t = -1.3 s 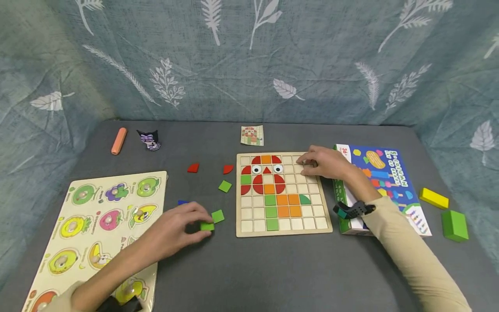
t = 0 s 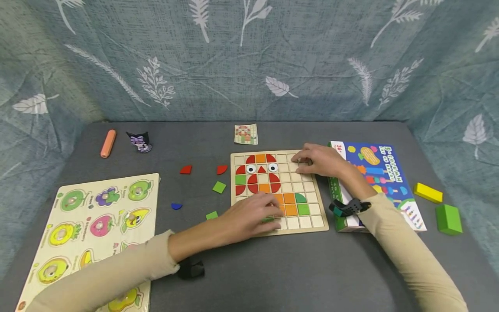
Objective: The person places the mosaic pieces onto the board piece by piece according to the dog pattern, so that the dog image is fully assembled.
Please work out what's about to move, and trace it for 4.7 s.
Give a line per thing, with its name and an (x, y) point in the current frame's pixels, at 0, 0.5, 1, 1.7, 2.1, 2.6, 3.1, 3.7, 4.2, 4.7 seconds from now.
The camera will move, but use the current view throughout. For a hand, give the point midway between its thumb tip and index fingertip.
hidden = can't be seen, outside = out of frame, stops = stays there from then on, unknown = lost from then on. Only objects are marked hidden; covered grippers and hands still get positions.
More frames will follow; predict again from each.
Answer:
green square tile: (212, 216) (212, 216) (213, 219) (259, 217) (303, 222) stops
red quarter-circle tile: (186, 170) (186, 170) (186, 170) (186, 170) (186, 170) (186, 170) (186, 170) (187, 167) (188, 167) (231, 154)
left hand: (270, 219) (210, 218) (205, 219) (252, 219) (293, 225) (297, 227) (276, 211) (184, 168) (184, 170) (227, 158)

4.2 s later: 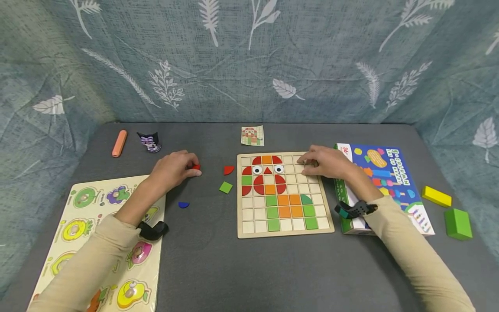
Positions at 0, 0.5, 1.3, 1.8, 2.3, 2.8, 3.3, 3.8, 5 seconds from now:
red quarter-circle tile: (196, 167) (238, 155) (290, 168) stops
green square tile: (226, 187) (226, 187) (226, 187) (226, 187) (226, 187) (226, 187) (226, 188) (268, 183) (291, 178)
left hand: (192, 170) (234, 159) (283, 172) (271, 165) (215, 157) (218, 181) (218, 189) (258, 185) (234, 168)

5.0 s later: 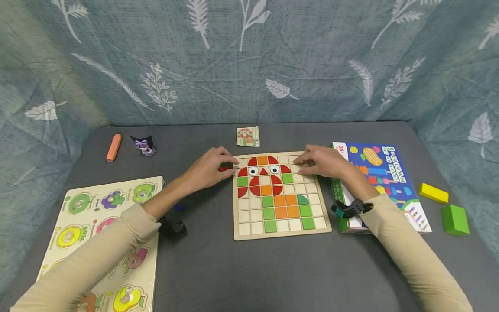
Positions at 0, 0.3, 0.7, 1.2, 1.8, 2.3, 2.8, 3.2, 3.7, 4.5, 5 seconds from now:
red quarter-circle tile: (225, 170) (224, 172) (224, 173) (224, 171) (255, 183) (286, 193) (289, 185) (288, 182) (290, 185) stops
left hand: (229, 169) (212, 172) (217, 175) (218, 174) (247, 185) (276, 196) (280, 186) (280, 183) (281, 184) stops

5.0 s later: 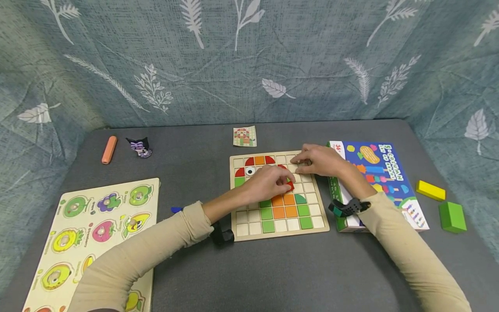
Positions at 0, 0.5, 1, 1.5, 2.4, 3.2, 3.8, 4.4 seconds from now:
small blue tile: (176, 210) (176, 210) (176, 210) (176, 210) (176, 210) (181, 211) (298, 202) (315, 197)
left hand: (281, 186) (280, 186) (278, 190) (275, 189) (163, 214) (177, 210) (286, 202) (304, 198)

